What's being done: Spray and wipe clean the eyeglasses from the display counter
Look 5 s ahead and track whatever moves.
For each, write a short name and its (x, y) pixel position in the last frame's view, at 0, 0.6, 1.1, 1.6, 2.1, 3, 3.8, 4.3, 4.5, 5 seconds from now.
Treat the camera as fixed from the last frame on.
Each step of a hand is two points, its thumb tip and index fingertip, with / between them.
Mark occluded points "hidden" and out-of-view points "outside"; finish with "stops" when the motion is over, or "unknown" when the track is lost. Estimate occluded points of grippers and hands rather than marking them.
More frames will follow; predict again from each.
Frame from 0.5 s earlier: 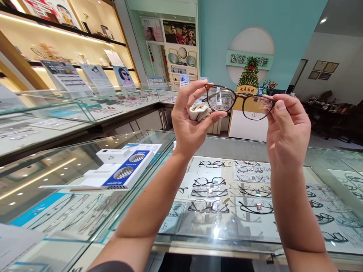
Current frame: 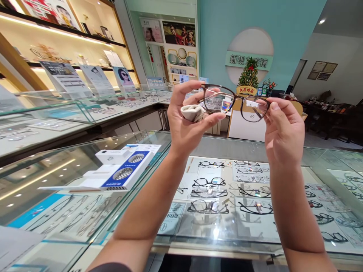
brown round eyeglasses: (236, 103) (227, 99) (218, 122) (224, 117) (213, 147) (205, 170) (213, 173) stops
black round eyeglasses: (212, 164) (212, 164) (212, 164) (212, 164) (212, 164) hidden (220, 149) (222, 164) (223, 161) (226, 158)
beige cleaning cloth: (193, 113) (185, 106) (207, 137) (212, 136) (202, 135) hidden (216, 140) (208, 155) (209, 157) (209, 160)
left hand: (224, 123)/(206, 78) (208, 100)/(200, 78) (219, 98)/(232, 121) (227, 105)/(235, 130) (205, 144)/(201, 144) (211, 160)/(211, 154) (219, 147)/(216, 147) (223, 153)/(215, 157) (225, 156)/(216, 159) (224, 164)/(223, 156)
right hand: (271, 101)/(263, 101) (259, 107)/(253, 108) (228, 128)/(222, 108) (230, 125)/(226, 119) (218, 165)/(219, 164) (217, 173)/(214, 169) (237, 157)/(232, 161) (219, 158)/(221, 159) (220, 159)/(223, 161) (225, 155)/(227, 158)

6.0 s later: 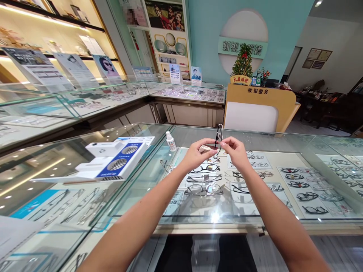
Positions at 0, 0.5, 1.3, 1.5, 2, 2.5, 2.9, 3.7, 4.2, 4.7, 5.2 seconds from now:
black round eyeglasses: (218, 139) (218, 138) (219, 138) (216, 136) (207, 128) (215, 135) (221, 134) (223, 132) (232, 129) (228, 132) (213, 141)
beige cleaning cloth: (204, 149) (205, 148) (206, 149) (204, 147) (197, 142) (203, 146) (197, 142) (186, 153) stops
small white spray bottle: (171, 141) (171, 141) (171, 141) (171, 141) (171, 141) (171, 141) (171, 141) (167, 134) (166, 130) (198, 135) (195, 142)
left hand: (220, 152)/(217, 144) (217, 149)/(216, 142) (220, 152)/(218, 144) (217, 148)/(215, 142) (211, 140)/(207, 135) (216, 148)/(215, 141) (204, 140)/(204, 138) (182, 138)/(179, 133) (180, 134)/(175, 125) (201, 133)/(204, 124) (199, 130)/(200, 143)
right hand: (219, 141)/(222, 145) (233, 135)/(236, 135) (229, 141)/(233, 128) (231, 142)/(232, 130) (229, 146)/(228, 138) (211, 154)/(211, 142) (214, 150)/(216, 140) (220, 143)/(217, 137) (230, 133)/(226, 130) (230, 133)/(222, 133) (214, 144)/(208, 146)

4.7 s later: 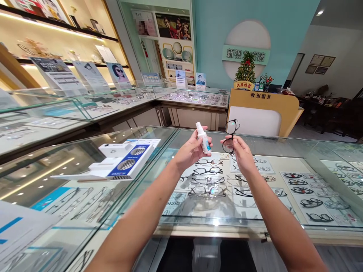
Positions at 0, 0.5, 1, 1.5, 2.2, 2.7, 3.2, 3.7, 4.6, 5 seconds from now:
black round eyeglasses: (230, 136) (216, 145) (218, 145) (224, 139) (224, 141) (225, 140) (224, 140) (226, 139) (225, 141) (224, 141)
beige cleaning cloth: (190, 156) (190, 156) (190, 156) (190, 156) (190, 156) (190, 156) (191, 152) (205, 146) (213, 154) (213, 153)
small white spray bottle: (203, 139) (201, 145) (201, 146) (189, 136) (171, 143) stops
left hand: (205, 137)/(208, 128) (203, 134)/(204, 146) (208, 140)/(204, 150) (193, 133)/(193, 139) (175, 145)/(171, 140) (177, 136)/(171, 128) (192, 153)/(190, 148) (206, 141)/(208, 143) (215, 147)/(216, 149) (215, 146)/(214, 148)
right hand: (233, 137)/(225, 137) (217, 147)/(211, 150) (219, 146)/(212, 148) (225, 141)/(219, 142) (225, 141)/(219, 142) (225, 140)/(220, 142) (225, 141)/(220, 141) (225, 140)/(220, 141) (224, 140)/(219, 142) (223, 142)/(218, 143)

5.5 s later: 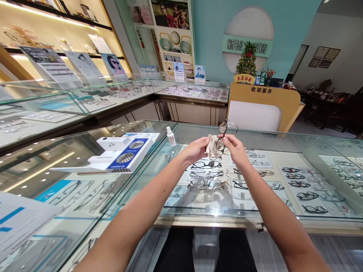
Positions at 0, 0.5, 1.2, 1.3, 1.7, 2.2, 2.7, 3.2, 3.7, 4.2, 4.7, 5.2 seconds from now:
black round eyeglasses: (222, 135) (221, 137) (220, 136) (220, 136) (221, 136) (220, 137) (220, 137) (224, 135) (219, 141) (216, 147) stops
beige cleaning cloth: (213, 147) (216, 149) (215, 150) (215, 150) (215, 149) (215, 149) (216, 151) (216, 148) (207, 142) (205, 140) (208, 144) (210, 144)
left hand: (213, 139)/(213, 140) (216, 141)/(218, 140) (222, 151)/(221, 147) (222, 147)/(222, 147) (225, 149)/(222, 141) (220, 140)/(219, 145) (225, 150)/(222, 145) (216, 137)/(220, 147) (206, 129)/(212, 139) (208, 131)/(209, 139) (219, 145)/(213, 142) (215, 142)/(213, 136)
right hand: (221, 136)/(216, 138) (219, 138)/(215, 138) (219, 139)/(213, 139) (219, 139)/(213, 139) (220, 138)/(215, 139) (219, 139)/(213, 143) (222, 137)/(215, 141) (223, 137)/(218, 140) (220, 139)/(216, 145) (214, 144)/(212, 150) (214, 146)/(214, 154) (216, 142)/(215, 152)

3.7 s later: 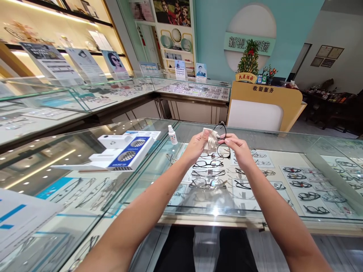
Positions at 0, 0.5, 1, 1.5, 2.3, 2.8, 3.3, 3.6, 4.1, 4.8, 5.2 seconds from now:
black round eyeglasses: (222, 141) (218, 146) (218, 145) (220, 145) (221, 147) (222, 143) (227, 141) (227, 144) (223, 118) (228, 85) (232, 83)
beige cleaning cloth: (210, 141) (208, 139) (210, 143) (213, 143) (212, 144) (209, 141) (201, 142) (205, 146) (195, 124) (185, 96) (178, 97)
left hand: (208, 128)/(214, 138) (211, 129)/(211, 138) (222, 144)/(215, 141) (217, 141)/(215, 135) (218, 141)/(214, 142) (209, 129)/(209, 139) (216, 138)/(206, 142) (224, 149)/(215, 129) (219, 124)/(198, 106) (220, 95)/(195, 80) (216, 98)/(198, 73)
right hand: (222, 138)/(218, 144) (217, 143)/(214, 149) (216, 145)/(216, 153) (219, 141)/(217, 151) (220, 143)/(218, 153) (224, 139)/(221, 149) (228, 135)/(227, 145) (224, 140)/(226, 150) (237, 128)/(243, 110) (244, 99)/(258, 81) (249, 95)/(261, 83)

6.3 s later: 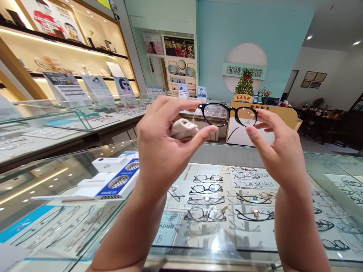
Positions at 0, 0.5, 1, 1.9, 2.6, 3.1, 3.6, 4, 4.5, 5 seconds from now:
black round eyeglasses: (230, 115) (232, 116) (231, 117) (229, 108) (225, 108) (225, 109) (226, 110) (227, 111) stops
beige cleaning cloth: (184, 129) (189, 132) (188, 132) (193, 124) stops
left hand: (217, 129)/(204, 105) (222, 128)/(209, 109) (222, 130)/(208, 108) (219, 126)/(202, 94) (220, 127)/(191, 95) (215, 131)/(186, 93) (219, 128)/(190, 93) (218, 125)/(193, 93) (219, 128)/(194, 93) (219, 127)/(197, 96)
right hand: (246, 128)/(249, 111) (245, 129)/(248, 113) (243, 129)/(248, 115) (239, 125)/(260, 97) (234, 126)/(247, 101) (261, 116)/(253, 100) (260, 113)/(252, 105) (261, 112)/(250, 107) (263, 113)/(249, 107) (265, 110)/(252, 107)

